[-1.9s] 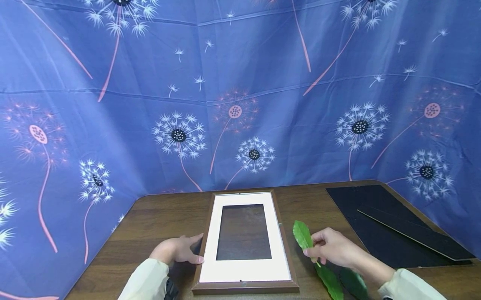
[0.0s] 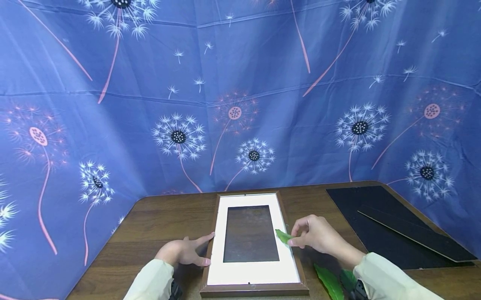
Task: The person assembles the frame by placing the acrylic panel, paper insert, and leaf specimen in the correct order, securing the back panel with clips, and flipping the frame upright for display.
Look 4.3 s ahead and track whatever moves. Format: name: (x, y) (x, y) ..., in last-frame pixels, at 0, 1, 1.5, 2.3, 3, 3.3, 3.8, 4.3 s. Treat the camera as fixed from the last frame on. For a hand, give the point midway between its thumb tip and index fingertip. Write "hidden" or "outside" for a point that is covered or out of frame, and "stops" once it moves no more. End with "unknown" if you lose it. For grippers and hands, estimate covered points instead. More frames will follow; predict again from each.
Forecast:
light green leaf: (284, 238) (276, 233) (268, 226) (245, 220) (239, 221) (239, 221) (235, 221) (235, 222)
right hand: (296, 245) (300, 242) (291, 233) (264, 224) (254, 228) (252, 226) (246, 229) (245, 230)

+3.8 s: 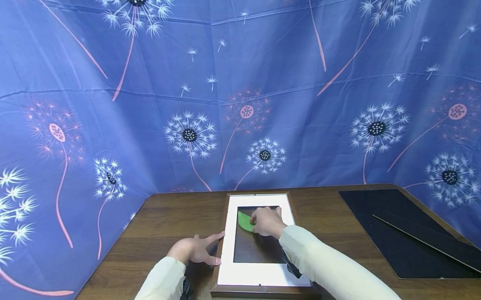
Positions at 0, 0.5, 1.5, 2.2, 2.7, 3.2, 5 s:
right hand: (256, 230) (255, 231) (282, 218) (307, 223) (331, 236) (347, 259) (353, 297)

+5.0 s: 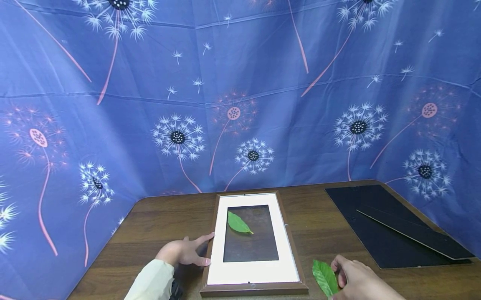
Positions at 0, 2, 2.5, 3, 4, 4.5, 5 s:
light green leaf: (325, 278) (321, 270) (321, 266) (320, 267) (307, 238) (298, 226) (283, 214)
right hand: (337, 289) (344, 299) (342, 293) (342, 292) (332, 257) (321, 243) (301, 231)

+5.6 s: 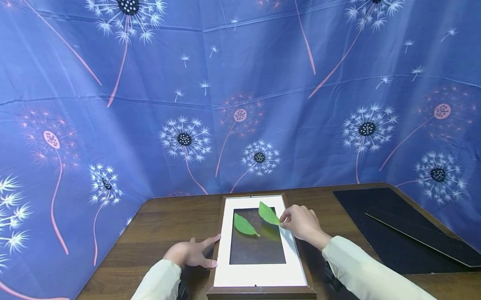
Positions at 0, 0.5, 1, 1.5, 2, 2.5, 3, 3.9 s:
light green leaf: (268, 214) (261, 216) stops
right hand: (286, 227) (277, 227) (276, 231) (275, 229) (278, 220) (294, 218) (315, 223) (351, 240)

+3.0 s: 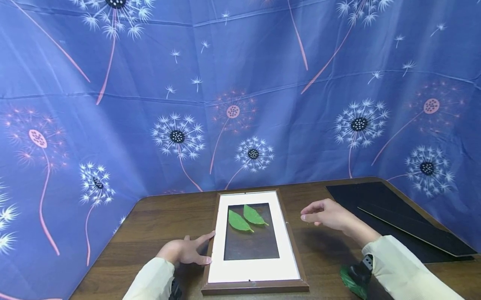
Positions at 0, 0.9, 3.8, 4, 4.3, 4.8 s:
dark green leaf: (352, 282) (352, 282) hidden hidden (336, 254) (323, 243)
right hand: (308, 218) (342, 234) unknown

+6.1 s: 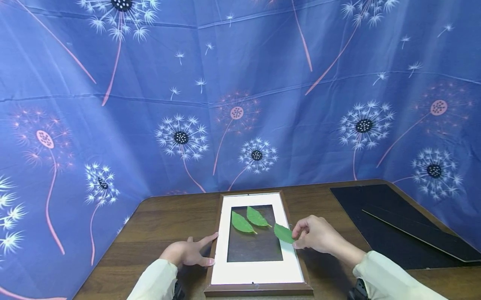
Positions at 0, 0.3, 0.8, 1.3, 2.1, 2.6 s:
dark green leaf: (283, 233) (276, 237) (268, 240) stops
right hand: (300, 247) (292, 249) (284, 251) (279, 253) (283, 245) (300, 231)

